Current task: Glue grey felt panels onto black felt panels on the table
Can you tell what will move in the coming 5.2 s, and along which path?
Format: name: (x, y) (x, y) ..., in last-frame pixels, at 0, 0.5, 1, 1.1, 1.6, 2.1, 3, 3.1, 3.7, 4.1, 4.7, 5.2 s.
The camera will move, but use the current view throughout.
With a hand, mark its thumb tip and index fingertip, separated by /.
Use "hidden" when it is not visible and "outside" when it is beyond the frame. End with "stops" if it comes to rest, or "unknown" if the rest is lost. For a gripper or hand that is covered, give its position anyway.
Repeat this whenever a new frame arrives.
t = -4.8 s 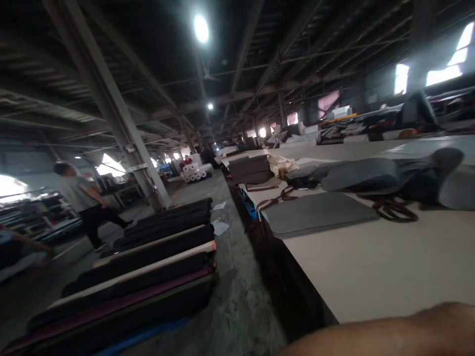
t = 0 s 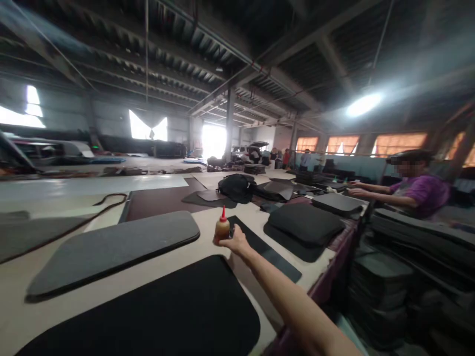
glue bottle with red nozzle: (222, 229) (222, 228) (205, 258) (202, 274) (192, 296) outside outside outside outside outside outside (58, 309)
right hand: (219, 243)/(233, 225) (215, 238)/(225, 228) (202, 276)/(206, 256) (200, 293)/(208, 265) (193, 306)/(201, 276) outside/(147, 323) outside outside outside outside outside (54, 318)/(70, 296)

